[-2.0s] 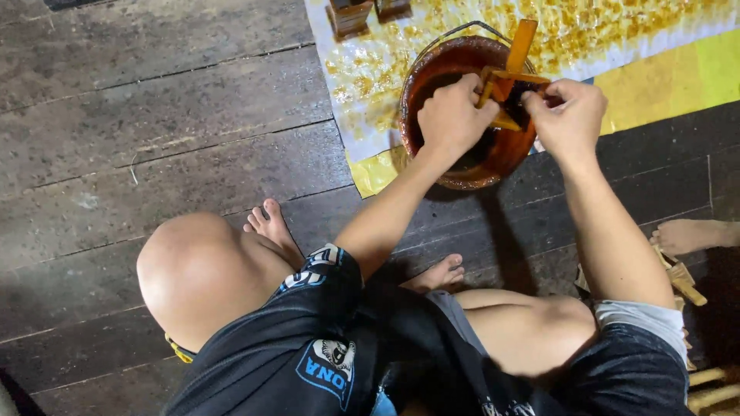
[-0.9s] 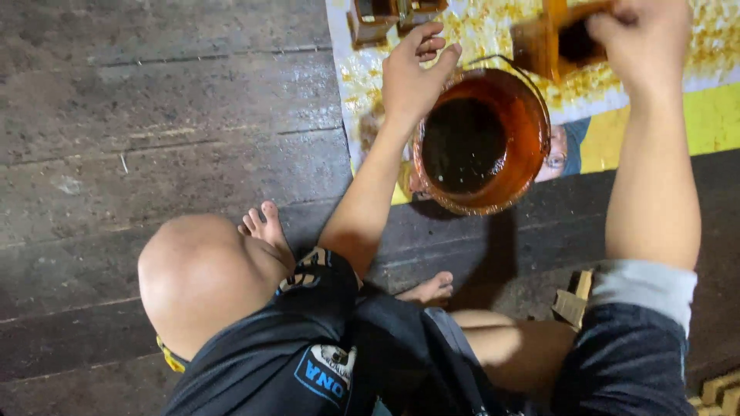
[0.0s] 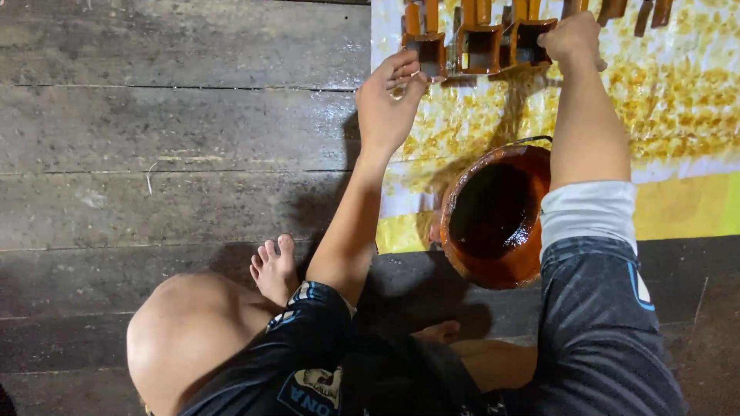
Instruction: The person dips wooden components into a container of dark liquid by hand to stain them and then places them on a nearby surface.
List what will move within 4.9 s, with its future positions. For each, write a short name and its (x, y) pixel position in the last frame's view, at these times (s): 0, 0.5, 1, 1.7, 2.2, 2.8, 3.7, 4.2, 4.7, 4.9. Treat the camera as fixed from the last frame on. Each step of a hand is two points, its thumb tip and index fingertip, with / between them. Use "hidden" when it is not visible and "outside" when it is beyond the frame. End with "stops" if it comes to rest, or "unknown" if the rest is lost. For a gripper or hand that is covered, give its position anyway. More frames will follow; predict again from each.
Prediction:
wooden box-shaped component with peg: hidden hidden hidden hidden (643, 302) (514, 204) (493, 190) (494, 187) (488, 191) (499, 198)
left hand: (421, 76)/(415, 53) (426, 77)/(421, 54) (483, 113)/(486, 106) (519, 131)/(525, 113) (422, 105)/(423, 95) (440, 107)/(442, 106) (472, 127)/(460, 130) unknown
right hand: (534, 31)/(561, 42) (541, 21)/(557, 19) unknown

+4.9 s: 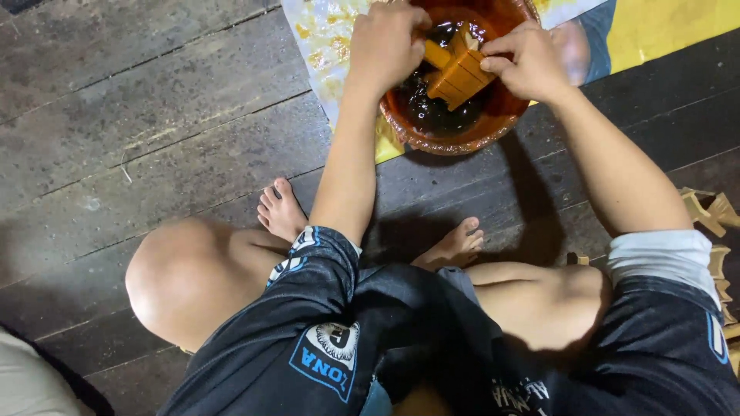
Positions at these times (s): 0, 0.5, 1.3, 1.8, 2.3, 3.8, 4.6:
wooden box-shaped component with peg: (459, 69) (449, 66) (458, 83) (455, 83) (459, 74) (484, 84) (480, 83)
left hand: (414, 38)/(424, 22) (420, 49)/(423, 22) (446, 79)/(463, 18) (438, 77)/(461, 30) (426, 51)/(432, 47) (465, 76)/(460, 65) (459, 83)/(451, 76)
right hand: (481, 62)/(480, 50) (479, 69)/(479, 57) (455, 82)/(452, 64) (461, 83)/(455, 67) (477, 86)/(479, 64) (523, 75)/(524, 58) (520, 79)/(517, 59)

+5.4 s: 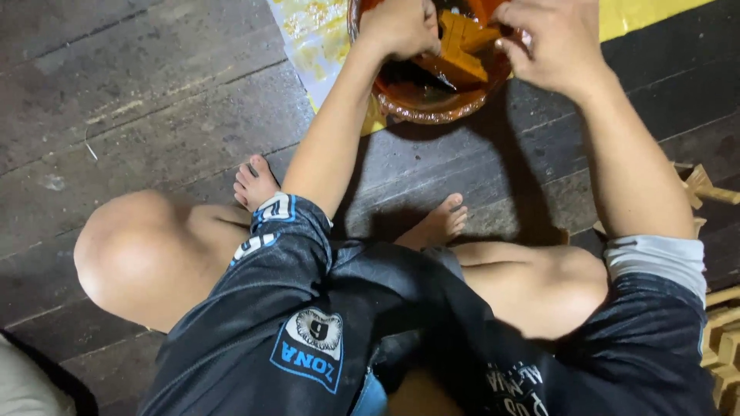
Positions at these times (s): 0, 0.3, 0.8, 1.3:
wooden box-shaped component with peg: (458, 49) (455, 54) (456, 54) (455, 64)

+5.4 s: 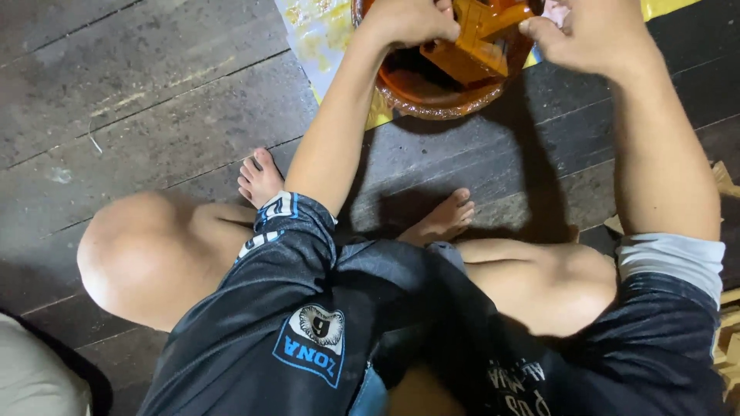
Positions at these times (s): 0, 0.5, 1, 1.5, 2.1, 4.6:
wooden box-shaped component with peg: (472, 44) (477, 45) (477, 43) (476, 37) (480, 41) (495, 0)
left hand: (448, 38)/(431, 27) (455, 44)/(444, 32) (459, 42)/(446, 29) (454, 26)/(440, 23) (462, 38)/(449, 30) (476, 64)/outside

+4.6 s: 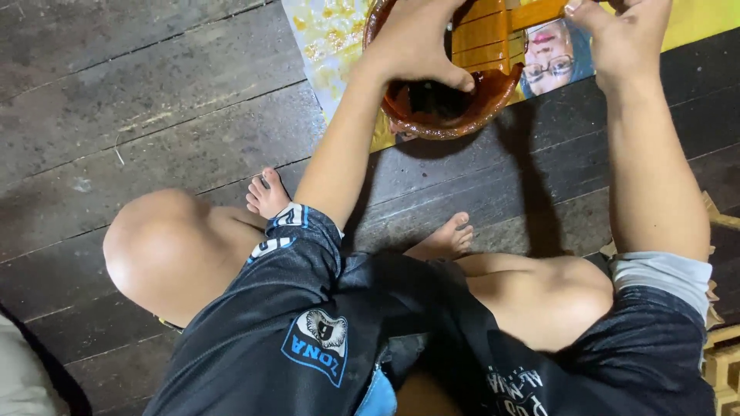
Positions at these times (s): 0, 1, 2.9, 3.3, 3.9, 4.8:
wooden box-shaped component with peg: (483, 40) (509, 17) hidden hidden hidden hidden
left hand: (468, 91)/(477, 2) (496, 55)/outside outside outside stops

